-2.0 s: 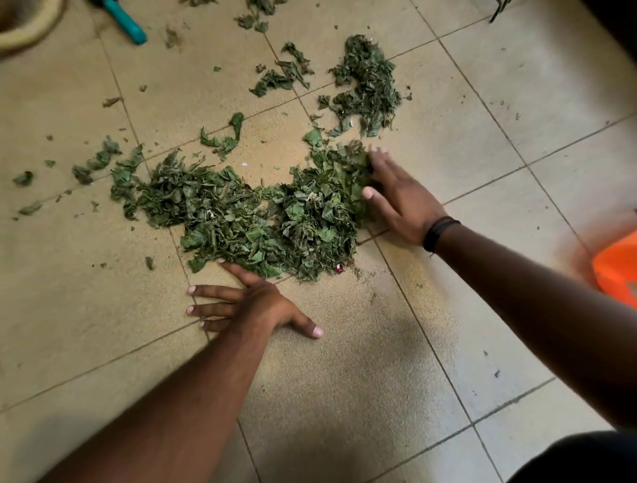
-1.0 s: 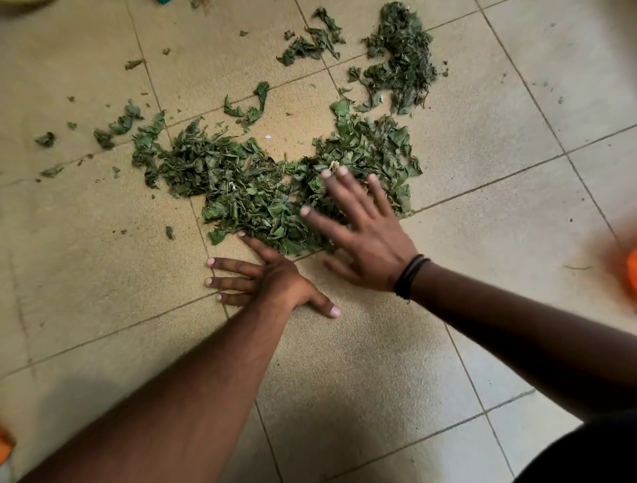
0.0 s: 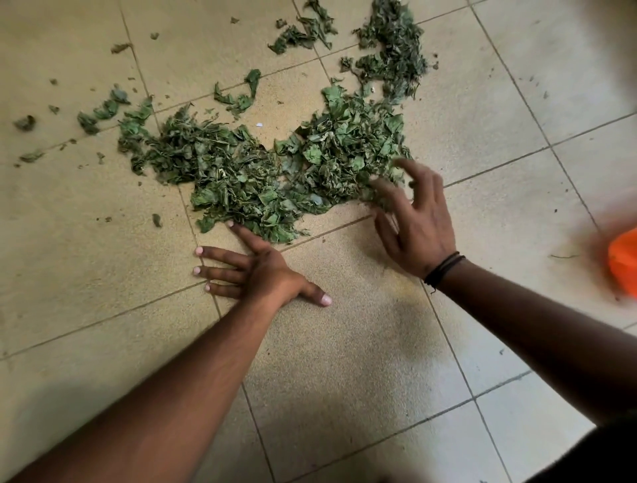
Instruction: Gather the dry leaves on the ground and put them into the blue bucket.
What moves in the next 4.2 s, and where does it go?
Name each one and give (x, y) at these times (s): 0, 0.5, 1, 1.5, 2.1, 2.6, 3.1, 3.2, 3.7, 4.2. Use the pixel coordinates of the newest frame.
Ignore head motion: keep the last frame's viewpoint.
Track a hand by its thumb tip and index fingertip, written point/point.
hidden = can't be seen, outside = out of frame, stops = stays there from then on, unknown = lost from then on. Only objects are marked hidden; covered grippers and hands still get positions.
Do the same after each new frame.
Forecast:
handful of dry green leaves: hidden hidden (347, 208) (322, 248) (323, 240) (317, 248) (320, 245) (321, 245) (329, 247) (334, 255)
left hand: (334, 298)/(231, 228) (339, 287)/(263, 228) (315, 186)/(346, 184) (313, 216)/(328, 201) (319, 212)/(321, 196) (312, 215)/(331, 205) (314, 210)/(339, 203) (313, 209)/(340, 204) (317, 216)/(345, 207) (331, 232)/(335, 210)
right hand: (375, 205)/(384, 167) (361, 177)/(354, 149) (349, 221)/(347, 186) (377, 232)/(422, 178) (338, 268)/(345, 243) (367, 279)/(364, 251) (367, 264)/(366, 217) (369, 263)/(369, 216) (386, 231)/(388, 189) (382, 221)/(372, 208)

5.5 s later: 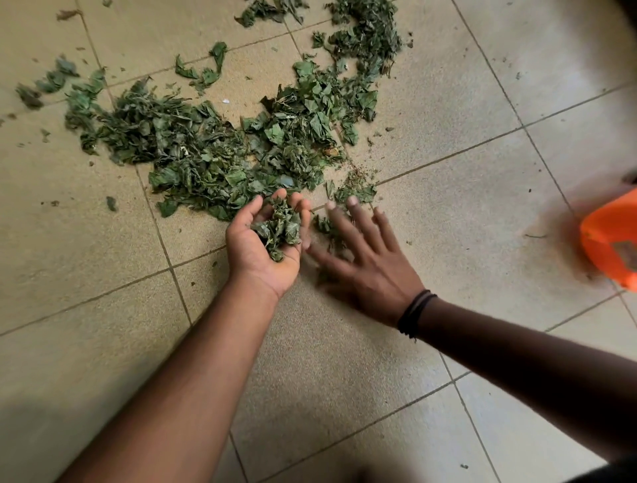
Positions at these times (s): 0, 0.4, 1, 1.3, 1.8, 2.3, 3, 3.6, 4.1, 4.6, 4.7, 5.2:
handful of dry green leaves: (279, 226) (280, 230) (302, 236) (314, 242) (324, 230) (309, 225) (309, 230) (309, 231) (335, 217) (349, 196) (356, 188) hidden
left hand: (268, 196)/(291, 191) (270, 198)/(292, 192) (287, 203)/(317, 199) (297, 211)/(325, 206) (304, 194)/(335, 195) (290, 196)/(319, 192) (292, 199)/(318, 198) (288, 199)/(315, 198) (317, 191)/(324, 190) (324, 165)/(340, 162) (329, 146)/(346, 151) unknown
right hand: (326, 282)/(317, 235) (339, 247)/(348, 195) (348, 198)/(340, 181) (382, 181)/(376, 164) (336, 216)/(322, 203) (335, 154)/(339, 152) (375, 232)/(419, 179) (363, 209)/(355, 182) (373, 202)/(365, 190) (373, 166)/(352, 167) (376, 146)/(359, 144) unknown

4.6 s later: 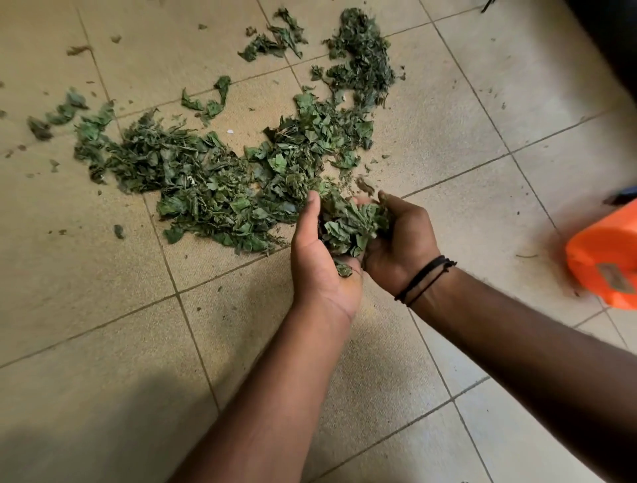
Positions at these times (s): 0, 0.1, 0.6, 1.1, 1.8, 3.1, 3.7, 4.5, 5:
left hand: (327, 197)/(342, 194) (332, 181)/(347, 183) unknown
right hand: (372, 196)/(353, 198) (375, 179)/(360, 179) unknown

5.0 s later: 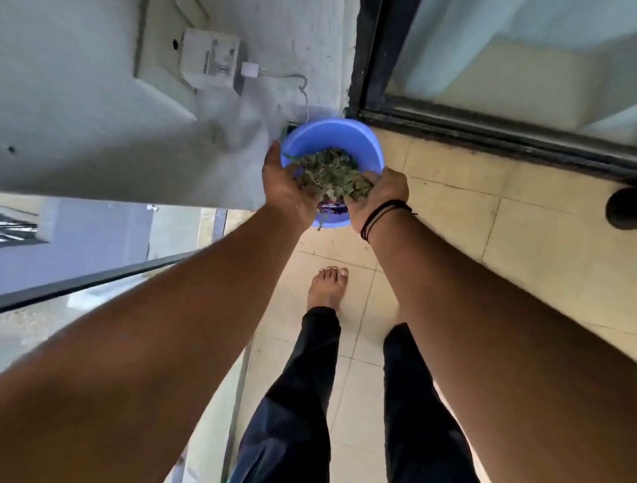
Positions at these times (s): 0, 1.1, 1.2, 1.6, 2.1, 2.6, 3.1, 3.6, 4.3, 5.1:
handful of dry green leaves: (332, 179) (363, 173) (363, 173) hidden hidden hidden hidden hidden hidden hidden
left hand: (282, 139)/(308, 155) (439, 175)/(464, 201) (636, 208)/(636, 246) unknown
right hand: (376, 172)/(358, 166) (568, 216)/(503, 213) outside unknown

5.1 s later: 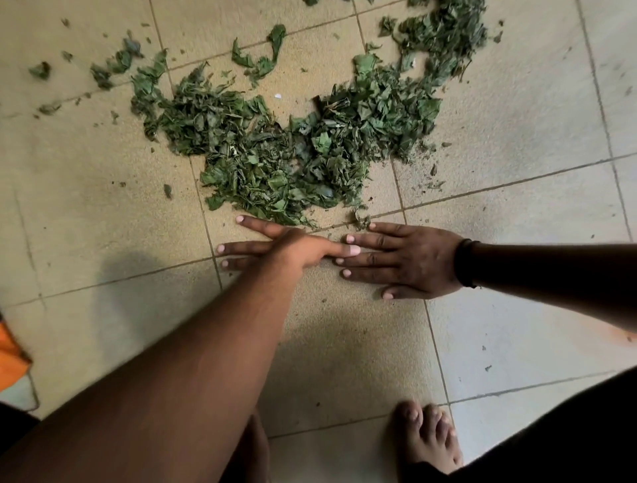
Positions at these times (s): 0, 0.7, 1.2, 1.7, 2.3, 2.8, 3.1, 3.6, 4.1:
pile of dry green leaves: (299, 147) (299, 147) (297, 144) (298, 140) (297, 138) (290, 140) (295, 136) (307, 131) (314, 121)
left hand: (348, 253)/(287, 234) (337, 247)/(297, 238) (354, 260)/(244, 222) (345, 227)/(272, 173) (281, 219)/(174, 195) (269, 186)/(213, 159) (240, 207)/(173, 205) (398, 192)/(369, 184) (397, 207)/(401, 199)
right hand: (376, 284)/(345, 255) (355, 264)/(333, 218) (359, 269)/(341, 227) (358, 265)/(346, 218) (318, 259)/(294, 230) (328, 271)/(305, 231) (324, 271)/(303, 231) (346, 235)/(329, 201) (407, 254)/(390, 220)

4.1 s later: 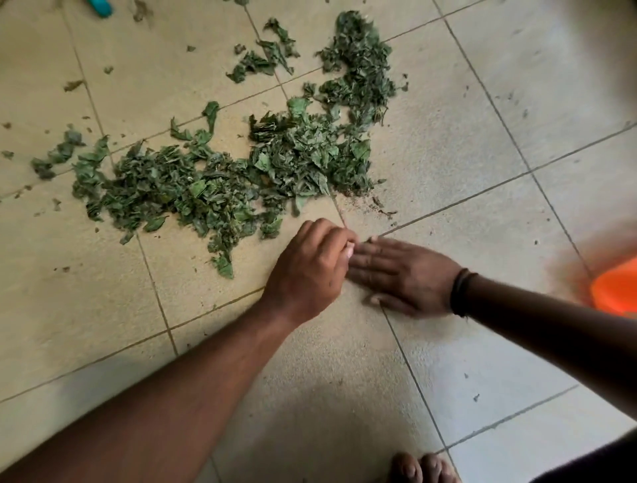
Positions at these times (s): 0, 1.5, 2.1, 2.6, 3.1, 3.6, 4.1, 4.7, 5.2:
pile of dry green leaves: (249, 179) (242, 165) (242, 159) (243, 159) (235, 164) (233, 169) (231, 174) (232, 175) (208, 178)
left hand: (345, 246)/(348, 237) (333, 224)/(322, 177) (335, 224)/(315, 172) (334, 219)/(308, 171) (333, 217)/(307, 179) (333, 221)/(317, 187) (304, 214)/(289, 194) (306, 216)/(306, 187) (300, 158)/(326, 157)
right hand: (368, 291)/(345, 259) (357, 206)/(348, 186) (380, 94)/(399, 66) (337, 95)/(344, 62) (341, 158)/(343, 123) (356, 205)/(400, 151) (350, 179)/(349, 134) (361, 182)/(353, 159) (317, 196)/(310, 156)

